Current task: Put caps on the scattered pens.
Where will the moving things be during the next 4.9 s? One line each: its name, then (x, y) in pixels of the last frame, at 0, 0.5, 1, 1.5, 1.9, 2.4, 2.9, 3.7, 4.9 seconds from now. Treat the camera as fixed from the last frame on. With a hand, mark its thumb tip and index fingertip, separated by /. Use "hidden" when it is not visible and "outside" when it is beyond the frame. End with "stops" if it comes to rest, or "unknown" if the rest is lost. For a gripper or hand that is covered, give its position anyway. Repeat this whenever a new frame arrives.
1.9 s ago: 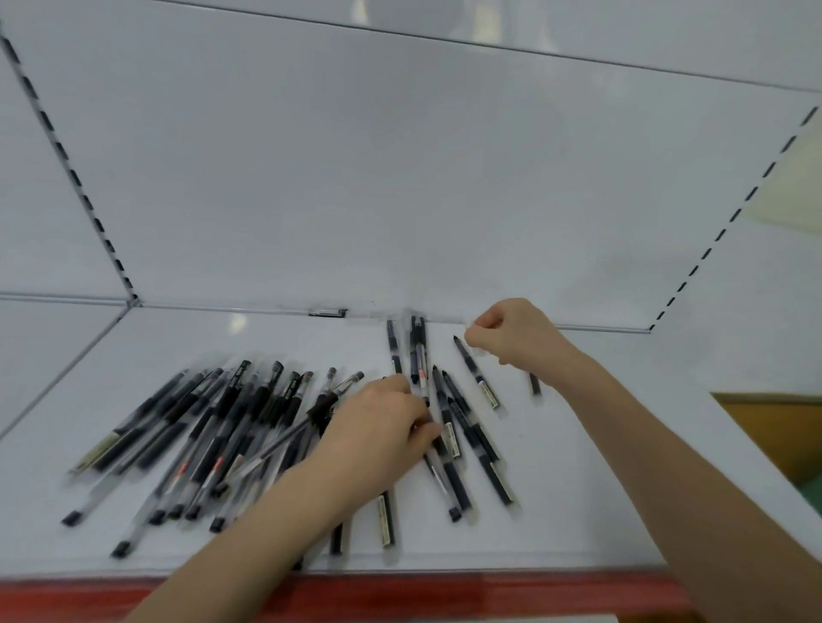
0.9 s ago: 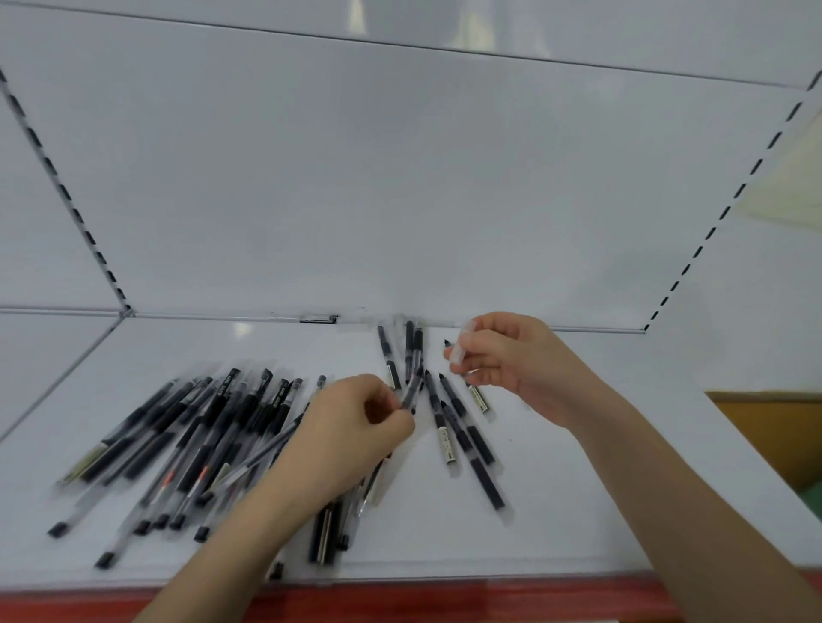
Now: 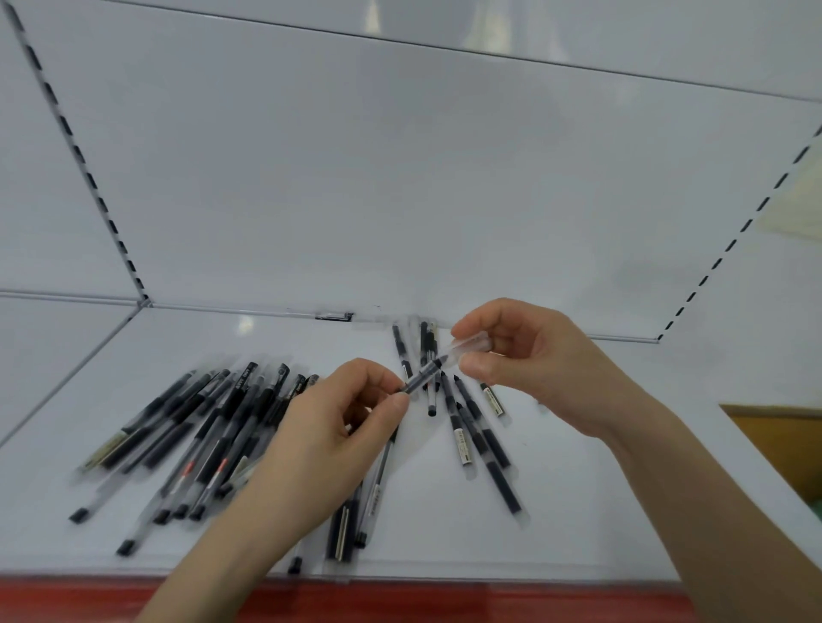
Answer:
black rollerball pen: (403, 392) (398, 391) (315, 400) (274, 418) hidden hidden hidden hidden hidden
black rollerball pen: (403, 353) (403, 353) (403, 353) (403, 353) (403, 353) (406, 357) (391, 311) (352, 326) (358, 370)
translucent pen cap: (467, 347) (433, 361) (347, 371) (301, 386) hidden hidden hidden hidden hidden
translucent pen cap: hidden hidden hidden (367, 324) (410, 295) (494, 321) (474, 309) (439, 284) (399, 338)
left hand: (407, 402)/(409, 398) (403, 392)/(406, 400) (323, 386)/(319, 390) (275, 396)/(265, 395) (328, 358)/(321, 355) (419, 359)/(388, 352) (390, 317)/(392, 330) (352, 336)/(360, 334) (360, 367)/(361, 396)
right hand: (457, 363)/(453, 340) (445, 328)/(420, 326) (431, 324)/(426, 326) (364, 329)/(364, 317) (404, 286)/(406, 288) (496, 314)/(496, 325) (473, 309)/(472, 297) (448, 270)/(428, 268) (404, 319)/(397, 314)

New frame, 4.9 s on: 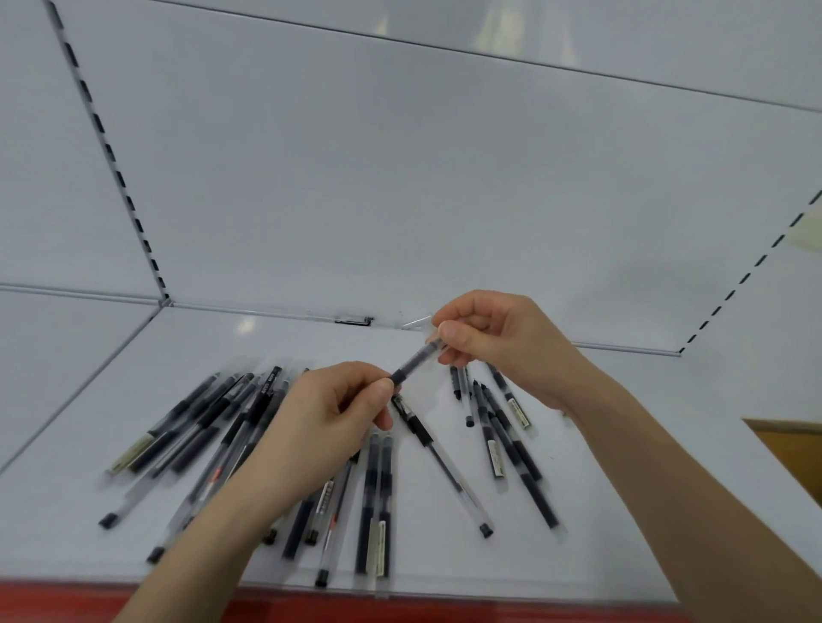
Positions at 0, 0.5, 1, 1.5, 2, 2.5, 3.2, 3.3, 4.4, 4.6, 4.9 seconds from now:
black rollerball pen: (392, 380) (346, 419) (364, 453) stops
clear gel pen with black grip and red label: (466, 392) (465, 385) (493, 365) (536, 382) (518, 382) (515, 384) (469, 341) (466, 343) (370, 482) stops
black rollerball pen: hidden hidden (461, 366) (461, 366) (461, 366) (461, 366) (461, 366) (461, 366) (461, 366) (466, 367) (482, 344)
translucent pen cap: (429, 347) (375, 391) (392, 406) (392, 406) (392, 406) (392, 406) (392, 406) (392, 406) (392, 406) hidden hidden
clear pen cap with black clip: (355, 320) (355, 320) (355, 320) (355, 320) (362, 323) (370, 326) (404, 267) (403, 268) hidden hidden (360, 405)
left hand: (393, 377)/(396, 407) (363, 397)/(358, 402) (402, 350)/(394, 353) (432, 349)/(425, 338) (376, 311)/(373, 305) (359, 320)/(356, 318) (391, 257)/(407, 241) (390, 261)/(406, 242) (384, 358)/(381, 365) (381, 357)/(371, 362) (392, 341)/(392, 344)
right hand: (438, 328)/(432, 324) (446, 363)/(468, 364) (485, 357)/(493, 368) (524, 369)/(526, 373) (507, 370)/(507, 371) (502, 373)/(503, 374) (456, 339)/(462, 361) (453, 338)/(458, 360) (445, 356)/(466, 371) (448, 364)/(462, 359) (483, 335)/(474, 320)

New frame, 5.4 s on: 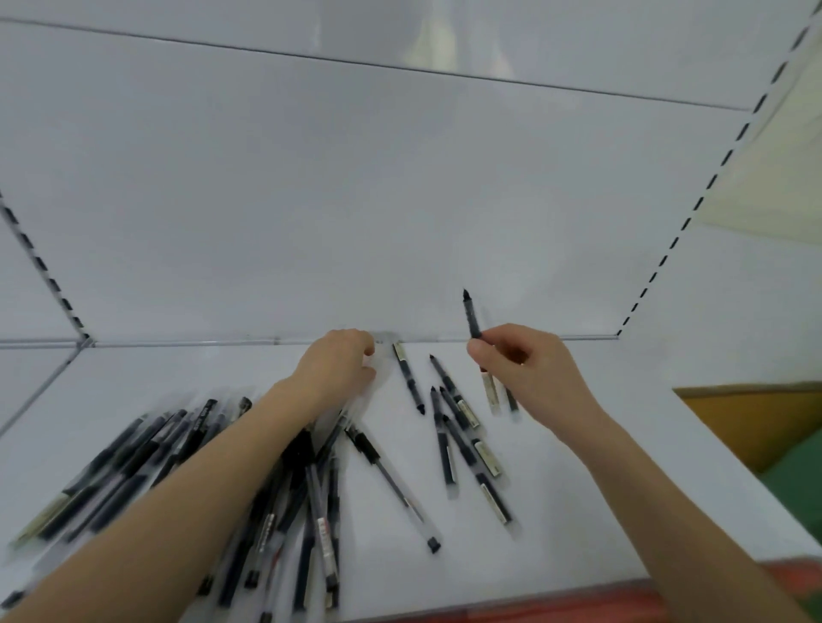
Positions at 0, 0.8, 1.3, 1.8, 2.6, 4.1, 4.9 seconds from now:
black rollerball pen: (480, 349) (393, 383) (410, 384) (290, 499) (287, 519) stops
black rollerball pen: (408, 378) (408, 378) (408, 378) (408, 378) (439, 350) (378, 402) (276, 517)
translucent pen cap: hidden (329, 306) (376, 332) (332, 384) (280, 443) hidden hidden
translucent pen cap: hidden hidden hidden hidden hidden (353, 327) (300, 403)
left hand: (371, 358)/(372, 340) (320, 290)/(323, 278) (360, 316)/(363, 303) (312, 376)/(327, 365) (332, 350)/(343, 340) (334, 300)/(348, 310) (351, 363)/(357, 359)
right hand: (470, 341)/(473, 356) (393, 387)/(385, 403) (403, 379)/(405, 412) (421, 381)/(426, 395) (428, 355)/(424, 343) (394, 395)/(386, 413) (431, 402)/(441, 423)

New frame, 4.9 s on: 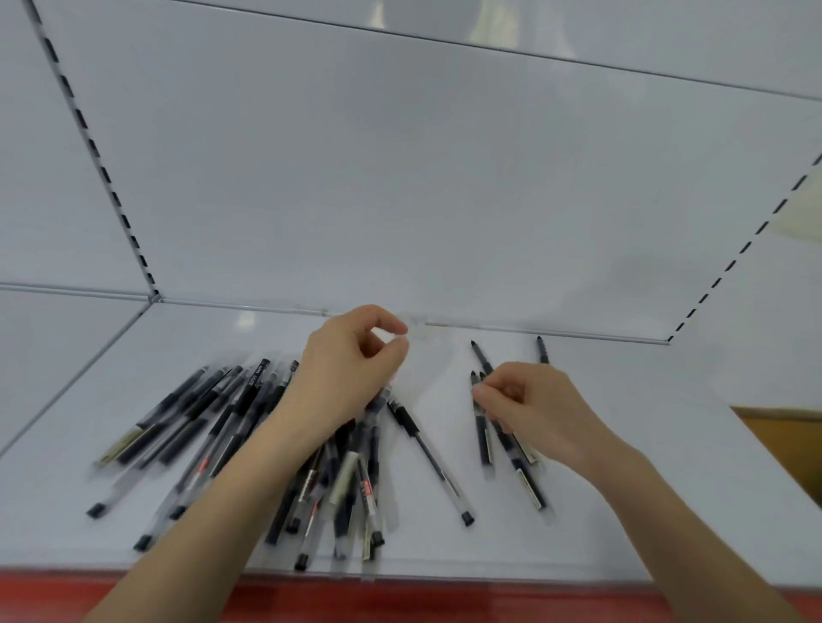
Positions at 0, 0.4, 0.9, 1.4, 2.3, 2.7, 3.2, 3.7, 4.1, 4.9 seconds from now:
black rollerball pen: (349, 456) (347, 454) (334, 470) stops
black rollerball pen: (482, 421) (455, 421) (470, 383) (499, 387) (445, 360) (456, 360) (428, 396) (404, 482) stops
black rollerball pen: (516, 434) hidden hidden hidden hidden hidden hidden (496, 392) (506, 421) (508, 397)
translucent pen cap: (348, 371) (323, 400) (323, 396) (323, 396) (323, 396) hidden hidden hidden hidden hidden
translucent pen cap: hidden hidden hidden hidden (377, 306) (419, 320) (404, 337) (401, 419) stops
left hand: (401, 337)/(407, 334) (338, 350)/(334, 344) (370, 316)/(367, 305) (377, 315)/(380, 316) (382, 296)/(397, 284) (409, 294)/(414, 288) (399, 308)/(407, 308) (418, 368)/(409, 355) (398, 338)/(396, 337) (399, 321)/(402, 314)
right hand: (474, 385)/(482, 406) (447, 412)/(459, 396) (468, 385)/(468, 381) (484, 396)/(489, 395) (441, 366)/(443, 384) (454, 363)/(447, 382) (461, 358)/(454, 380) (475, 411)/(490, 408) (489, 378)/(488, 380) (497, 363)/(496, 370)

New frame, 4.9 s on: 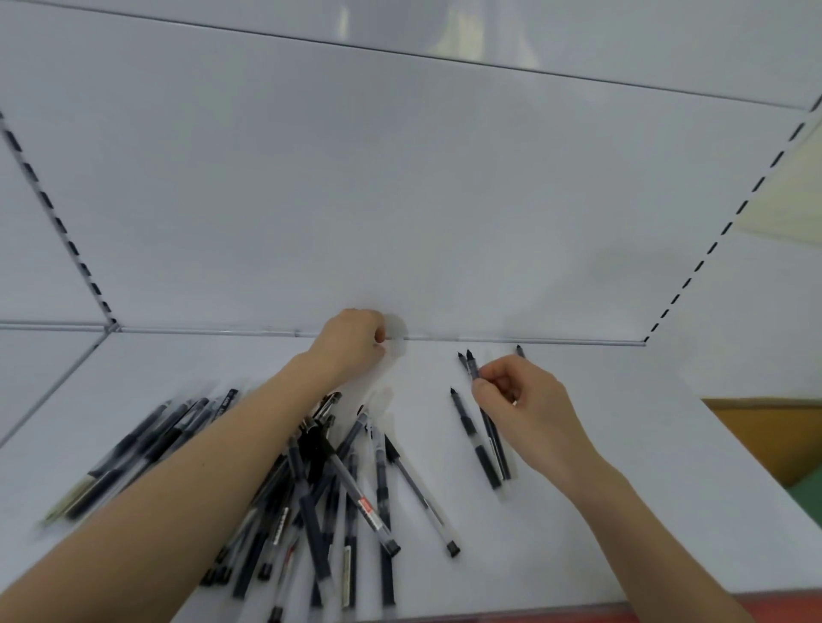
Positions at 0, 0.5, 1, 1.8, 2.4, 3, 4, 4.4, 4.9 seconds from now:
black rollerball pen: (488, 415) (483, 405) (446, 403) (434, 457) (391, 499) stops
black rollerball pen: (475, 439) (475, 439) (475, 439) (475, 439) (485, 411) (491, 402) (479, 404) (488, 408) (474, 419)
translucent pen cap: (384, 334) (406, 327) (381, 353) (410, 405) (380, 445) stops
translucent pen cap: hidden hidden hidden hidden hidden hidden (410, 342) (402, 341) (421, 365)
left hand: (375, 338)/(378, 330) (386, 320)/(414, 319) (369, 331)/(398, 322) (408, 364)/(415, 381) (383, 346)/(377, 362) (386, 343)/(384, 343) (384, 335)/(416, 329) (374, 324)/(408, 321) (401, 331)/(418, 333)
right hand: (476, 380)/(475, 388) (460, 358)/(462, 370) (429, 388)/(418, 404) (478, 389)/(480, 415) (476, 401)/(473, 400) (478, 393)/(477, 394) (473, 401)/(464, 409) (484, 410)/(476, 420) (451, 408)/(459, 431)

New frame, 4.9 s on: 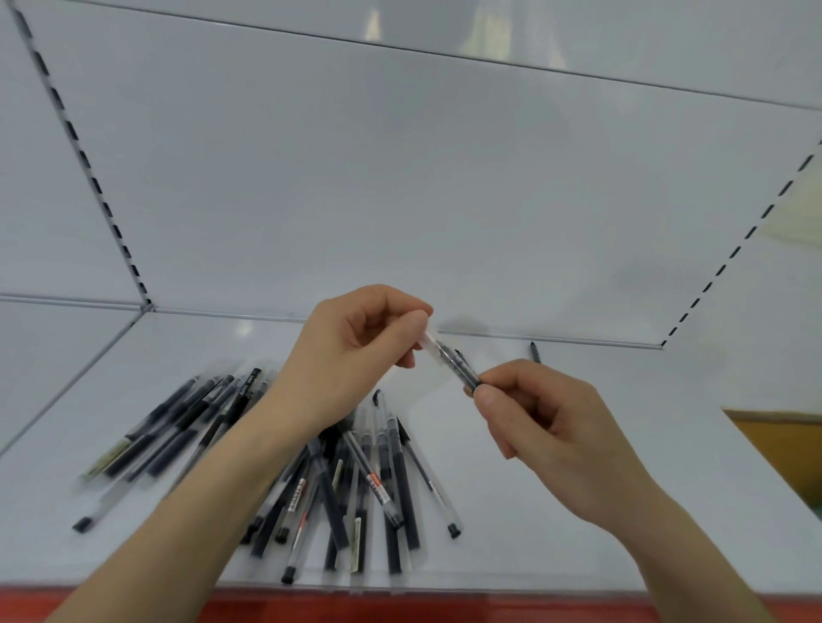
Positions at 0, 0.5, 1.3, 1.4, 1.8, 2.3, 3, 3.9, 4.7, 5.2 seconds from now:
black rollerball pen: (485, 396) (486, 447) (472, 486) stops
black rollerball pen: (469, 367) (469, 367) (471, 399) (474, 402) (495, 410) (474, 413) (468, 363) (447, 384) (505, 452) (499, 468)
black rollerball pen: (534, 353) (534, 353) (534, 353) (534, 353) (534, 353) (534, 353) (534, 353) (534, 353) (534, 353) (532, 374)
translucent pen cap: (437, 348) (443, 401) (432, 444) stops
translucent pen cap: hidden hidden hidden hidden hidden hidden (382, 311) (410, 316) (469, 419) (457, 429)
left hand: (419, 315)/(435, 318) (432, 364)/(438, 364) (351, 335)/(347, 353) (353, 323)/(353, 332) (318, 319)/(320, 301) (304, 321)/(306, 316) (376, 276)/(395, 275) (394, 281)/(402, 279) (448, 387)/(448, 365) (454, 358)/(454, 349)
right hand: (464, 390)/(470, 411) (470, 428)/(473, 448) (471, 389)/(473, 391) (474, 395)/(480, 398) (489, 405)/(491, 407) (471, 405)/(472, 408) (473, 370)/(470, 383) (440, 382)/(449, 408) (490, 434)/(501, 448) (543, 377)/(547, 378)

